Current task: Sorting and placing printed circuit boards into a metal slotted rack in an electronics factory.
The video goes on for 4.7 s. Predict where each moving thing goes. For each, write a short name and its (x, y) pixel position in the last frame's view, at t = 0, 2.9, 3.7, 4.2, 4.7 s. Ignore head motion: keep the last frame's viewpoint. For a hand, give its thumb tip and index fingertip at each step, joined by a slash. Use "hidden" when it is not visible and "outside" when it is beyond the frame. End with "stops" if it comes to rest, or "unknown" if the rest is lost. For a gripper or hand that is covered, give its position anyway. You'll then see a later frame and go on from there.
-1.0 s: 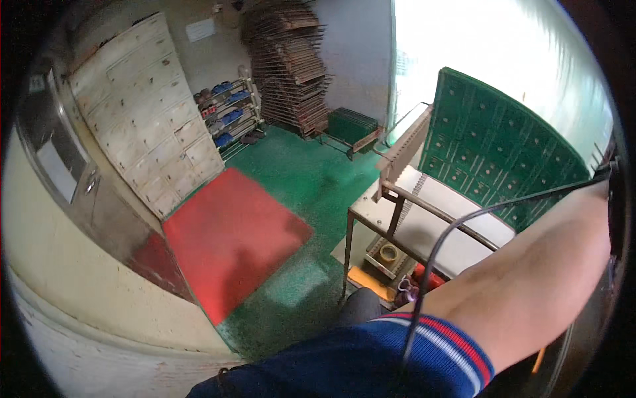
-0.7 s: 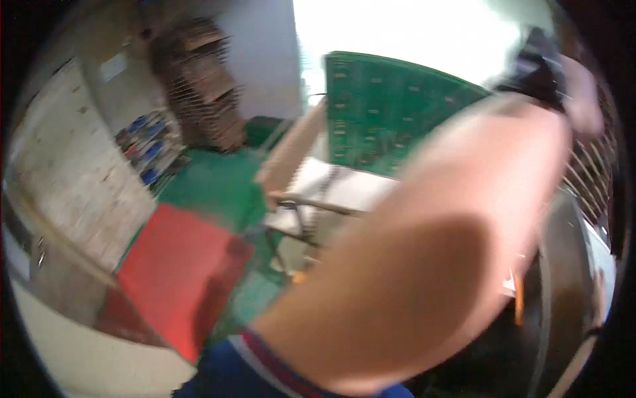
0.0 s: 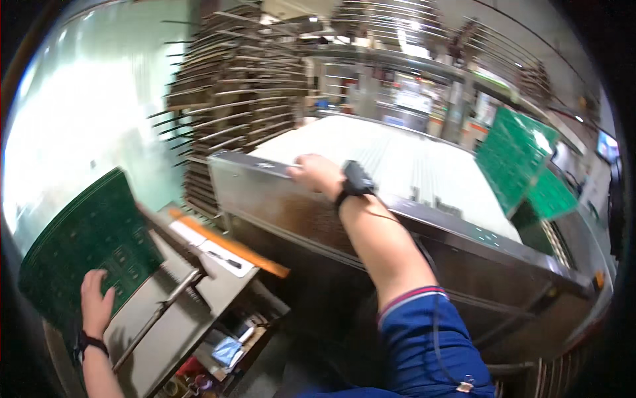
green circuit board panel: (513, 159) (53, 219) (62, 222) (61, 229) (62, 238)
right hand: (291, 173)/(299, 172) (122, 113)/(121, 117) (120, 133)/(119, 133) (131, 147)/(131, 151) (146, 149)/(144, 150)

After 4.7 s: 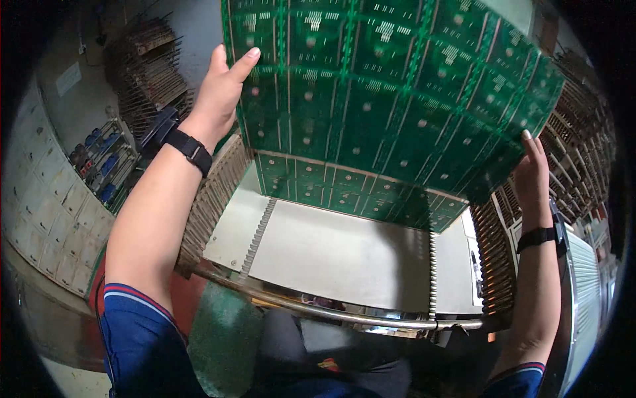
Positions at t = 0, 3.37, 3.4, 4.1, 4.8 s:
green circuit board panel: (388, 95) (396, 89) (399, 90) (403, 180) (395, 148)
metal slotted rack: (343, 259) (343, 259) (343, 259) (343, 259) (337, 207)
left hand: (257, 48)/(248, 44) (250, 99)/(248, 92) (243, 99)/(243, 93) (296, 162)/(299, 137) (309, 240)/(299, 235)
right hand: (527, 132)/(517, 125) (543, 124)/(529, 117) (538, 123)/(525, 116) (539, 156)/(534, 154) (451, 249)/(446, 247)

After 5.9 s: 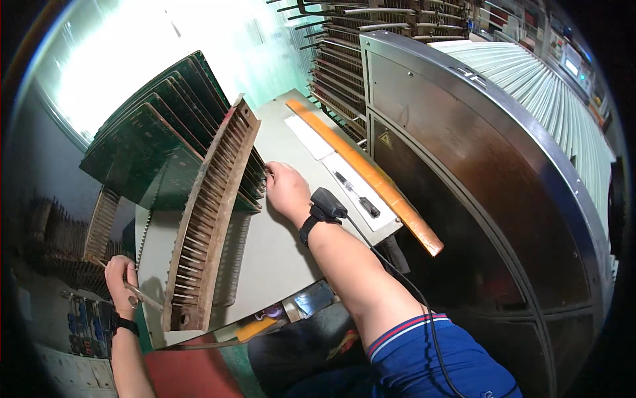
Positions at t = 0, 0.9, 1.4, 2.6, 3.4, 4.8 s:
green circuit board panel: (144, 159) (150, 162) (125, 200) (121, 206) (139, 181) (136, 201)
metal slotted rack: (174, 229) (182, 236) (163, 247) (166, 250) (171, 235) (186, 233)
left hand: (129, 265)/(126, 267) (162, 295)/(146, 299) (116, 286)/(116, 289) (113, 284)/(114, 281) (123, 279)/(119, 284) (217, 283)/(195, 267)
right hand: (270, 175)/(269, 169) (280, 165)/(279, 163) (264, 186)/(264, 186) (259, 200)/(258, 197) (264, 189)/(266, 186) (462, 76)/(460, 59)

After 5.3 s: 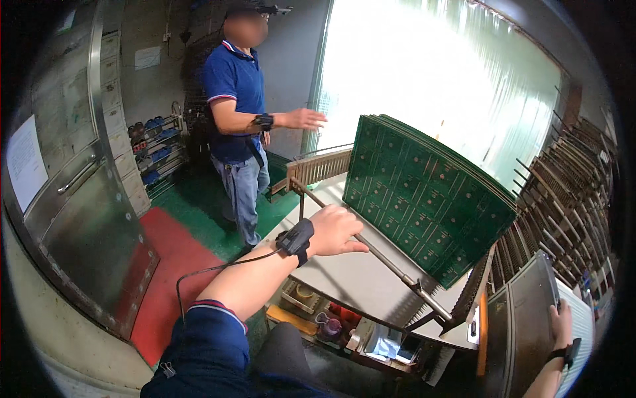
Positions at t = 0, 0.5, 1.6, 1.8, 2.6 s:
green circuit board panel: (422, 204) (422, 203) (413, 195) stops
metal slotted rack: (388, 249) (377, 266) stops
left hand: (366, 253)/(348, 236) (380, 302)/(360, 290) (397, 221)/(403, 207) (396, 214)/(402, 198) (391, 206)/(397, 187)

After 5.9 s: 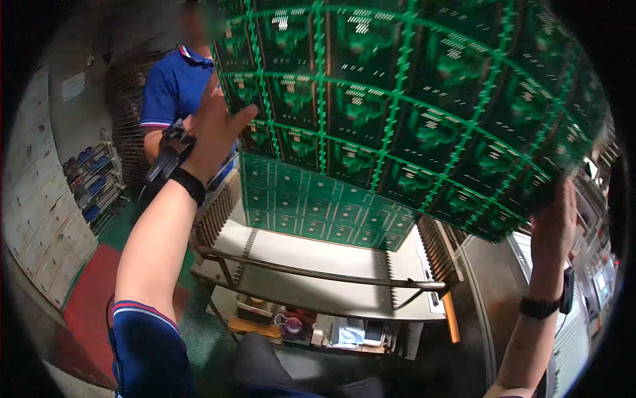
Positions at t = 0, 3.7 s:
left hand: (259, 106)/(253, 84) (333, 101)/(316, 69)

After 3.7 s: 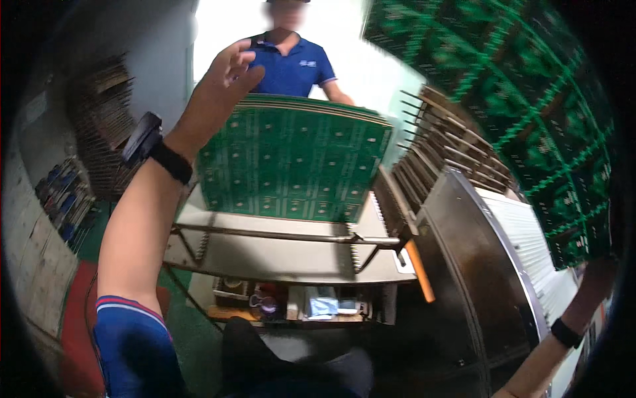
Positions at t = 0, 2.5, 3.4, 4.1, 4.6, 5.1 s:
metal slotted rack: (288, 227) (288, 227) (288, 227) (288, 225) (303, 222) (316, 222)
left hand: (260, 75)/(247, 50) (258, 157)/(269, 141) (272, 197)/(272, 197) (291, 220)/(288, 214) (336, 243)/(330, 235) (343, 248)/(331, 242)

